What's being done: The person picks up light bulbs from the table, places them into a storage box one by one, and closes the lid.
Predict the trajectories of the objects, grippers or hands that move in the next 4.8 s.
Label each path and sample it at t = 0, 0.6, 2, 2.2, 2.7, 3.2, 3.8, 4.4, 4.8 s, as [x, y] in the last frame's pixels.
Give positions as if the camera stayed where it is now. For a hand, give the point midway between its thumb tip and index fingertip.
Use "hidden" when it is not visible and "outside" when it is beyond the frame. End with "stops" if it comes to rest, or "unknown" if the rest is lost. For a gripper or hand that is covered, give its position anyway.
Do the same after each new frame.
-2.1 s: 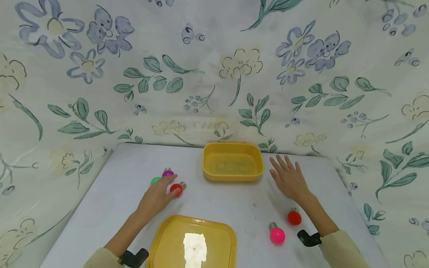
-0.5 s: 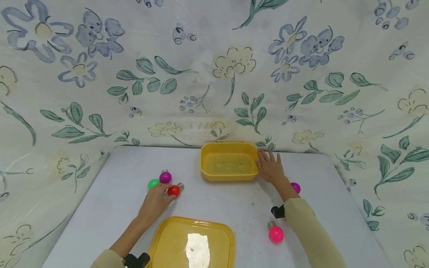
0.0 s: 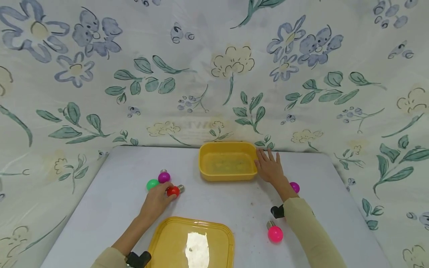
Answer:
red light bulb: [174, 191] [178, 188] [228, 163] [231, 164] [238, 167] [241, 169] stops
left hand: [165, 191] [170, 186] [217, 161] [219, 162] [227, 164] [231, 166] [231, 165] [215, 156] [191, 156]

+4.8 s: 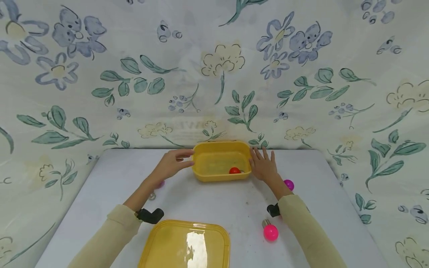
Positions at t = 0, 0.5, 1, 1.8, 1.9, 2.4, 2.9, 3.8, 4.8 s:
green light bulb: [146, 189] [146, 189] [146, 189] [146, 188] [145, 187] [158, 173] [176, 158] [205, 162] [214, 169]
left hand: [184, 157] [148, 168] [136, 183] [135, 185] [134, 184] [146, 170] [163, 156] [192, 160] [203, 168]

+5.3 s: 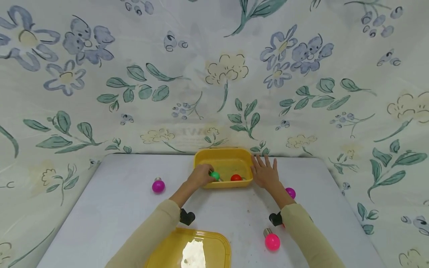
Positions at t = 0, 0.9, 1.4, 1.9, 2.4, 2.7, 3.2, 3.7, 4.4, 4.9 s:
purple light bulb: [158, 186] [158, 186] [158, 186] [158, 186] [158, 186] [158, 185] [160, 184] [174, 175] [205, 164] [210, 165]
left hand: [204, 175] [204, 175] [198, 169] [166, 164] [148, 178] [148, 182] [149, 183] [163, 174] [194, 164] [199, 164]

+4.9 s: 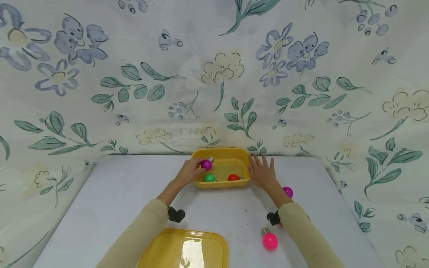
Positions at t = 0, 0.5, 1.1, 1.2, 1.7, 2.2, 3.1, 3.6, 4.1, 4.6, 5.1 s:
left hand: [196, 164] [199, 165] [199, 166] [199, 166] [199, 168] [199, 168] [186, 160] stops

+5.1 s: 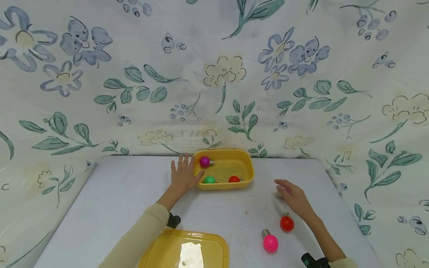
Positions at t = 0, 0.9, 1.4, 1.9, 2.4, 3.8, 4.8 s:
red light bulb: [287, 223] [287, 222] [285, 221] [284, 219] [284, 219] [249, 172] [238, 171]
right hand: [264, 183] [273, 220] [271, 218] [269, 217] [269, 216] [235, 170] [225, 169]

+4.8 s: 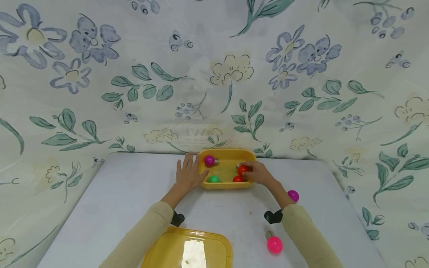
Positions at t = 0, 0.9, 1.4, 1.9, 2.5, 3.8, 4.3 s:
purple light bulb: [293, 197] [293, 197] [293, 197] [293, 197] [293, 197] [291, 197] [286, 188]
right hand: [230, 168] [230, 169] [230, 169] [236, 167] [261, 173] [279, 195] [275, 187]

